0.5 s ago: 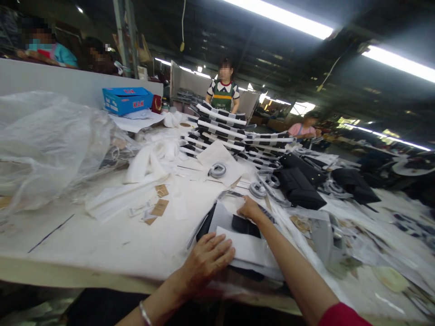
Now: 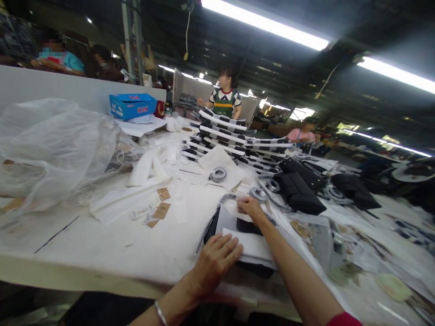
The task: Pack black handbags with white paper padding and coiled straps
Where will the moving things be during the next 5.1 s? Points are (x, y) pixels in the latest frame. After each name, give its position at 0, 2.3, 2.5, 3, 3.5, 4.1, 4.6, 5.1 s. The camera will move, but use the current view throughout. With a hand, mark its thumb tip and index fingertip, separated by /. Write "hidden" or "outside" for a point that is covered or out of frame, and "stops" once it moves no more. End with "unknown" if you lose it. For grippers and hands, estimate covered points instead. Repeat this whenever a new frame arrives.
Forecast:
black handbag wrapped in white paper: (245, 239) (261, 240) (259, 242) (255, 246) (254, 245) (254, 246) (253, 250) (254, 245)
left hand: (234, 256)/(243, 249) (219, 252)/(238, 236) (222, 246)/(238, 234) (228, 254)/(235, 250) (227, 253)/(234, 248) (224, 252)/(237, 239) (224, 254)/(236, 237) (224, 257)/(234, 243)
right hand: (234, 202)/(238, 202) (247, 289)/(234, 279) (230, 281)/(217, 276) (253, 270)/(245, 265) (248, 249)/(239, 226) (237, 248)/(228, 241) (237, 256)/(230, 256) (246, 292)/(243, 276)

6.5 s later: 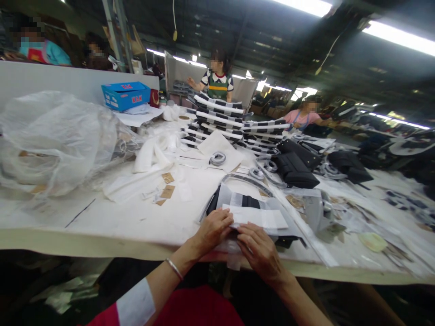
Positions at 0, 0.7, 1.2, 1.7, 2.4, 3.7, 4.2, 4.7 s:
piece of clear tape: hidden hidden hidden hidden hidden hidden (338, 225) (330, 238)
right hand: (242, 244)/(235, 240) (239, 248)/(229, 249) (240, 240)/(231, 242) (237, 215)/(237, 218) (236, 213)/(238, 214) unknown

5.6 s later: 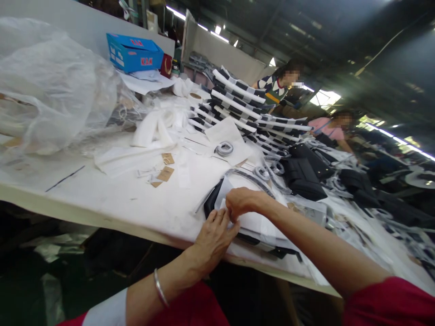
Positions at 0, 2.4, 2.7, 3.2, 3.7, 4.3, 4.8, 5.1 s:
black handbag wrapped in white paper: (250, 220) (244, 210) (245, 212) (245, 213) (242, 219) (247, 223) (240, 221) (240, 219)
left hand: (230, 233)/(239, 221) (236, 198)/(237, 189) (237, 197)/(236, 191) (237, 198)/(234, 193) (235, 202)/(232, 194) (214, 175)/(216, 176) (219, 177)/(217, 178) (220, 176)/(217, 178)
right hand: (237, 221)/(235, 216) (276, 222)/(268, 215) (277, 222)/(269, 216) (277, 223)/(269, 216) (277, 223)/(270, 217) (278, 203)/(274, 200) (309, 208)/(305, 209) (295, 206)/(292, 205)

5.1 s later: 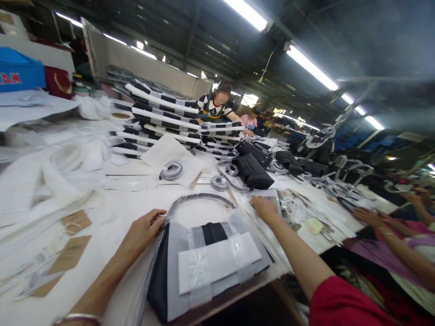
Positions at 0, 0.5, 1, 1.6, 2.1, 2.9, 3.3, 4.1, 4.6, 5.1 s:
black handbag wrapped in white paper: (207, 258) (208, 260) (209, 258) (209, 259) (215, 260) (202, 264) stops
brown hang tag with white label: hidden hidden hidden (259, 203) (194, 216) (153, 227) (160, 224) (145, 229) (147, 230) (148, 236)
left hand: (167, 216)/(168, 216) (168, 215)/(168, 215) (166, 218)/(168, 218) (164, 212)/(164, 210) (164, 221)/(169, 204) (153, 212)/(156, 217) (150, 210)/(153, 215) (148, 208)/(149, 214) (149, 208)/(150, 213) (159, 213)/(160, 209)
right hand: (256, 203)/(254, 202) (270, 192)/(266, 193) (256, 207)/(255, 209) (266, 189)/(263, 190) (193, 188)/(200, 192) (175, 187)/(177, 194) (178, 194)/(179, 197) (173, 199)/(175, 199) (159, 218)/(167, 206) (158, 216)/(165, 204)

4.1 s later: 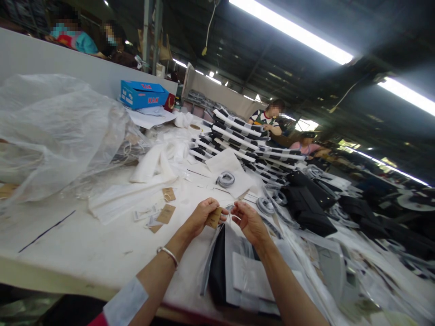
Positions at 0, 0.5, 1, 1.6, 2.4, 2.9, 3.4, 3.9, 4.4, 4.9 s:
brown hang tag with white label: (214, 217) (216, 218) (215, 223) (214, 219) (221, 227) (211, 227) (213, 235) stops
left hand: (221, 202)/(217, 207) (223, 202)/(218, 207) (227, 209)/(223, 207) (224, 213)/(222, 201) (227, 219)/(227, 225) (221, 203)/(228, 207) (227, 220)/(229, 218) (225, 216)/(221, 216) (226, 221)/(227, 219) (224, 215)/(224, 222)
right hand: (238, 203)/(237, 204) (227, 213)/(229, 206) (227, 211)/(230, 204) (230, 208)/(232, 204) (228, 209)/(228, 205) (238, 214)/(230, 213) (228, 216)/(225, 218) (233, 211)/(228, 210) (232, 209)/(226, 208) (226, 224)/(222, 226)

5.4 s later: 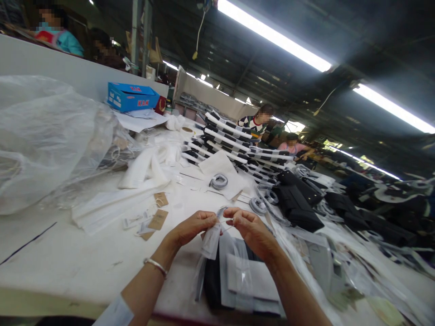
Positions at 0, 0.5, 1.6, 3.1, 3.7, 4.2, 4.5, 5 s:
black handbag wrapped in white paper: (245, 274) (246, 275) (247, 275) (248, 274) (244, 274) (242, 272) (240, 271) (239, 267)
left hand: (220, 219)/(219, 233) (222, 226)/(226, 223) (222, 227)/(226, 234) (215, 217)/(213, 216) (217, 218)/(215, 212) (218, 221)/(221, 214) (212, 218)/(215, 220) (211, 211)/(210, 218)
right hand: (235, 217)/(232, 224) (226, 215)/(224, 222) (235, 204)/(229, 209) (235, 210)/(233, 215) (226, 226)/(223, 229) (217, 224)/(214, 223) (213, 225)/(211, 226) (225, 222)/(221, 222)

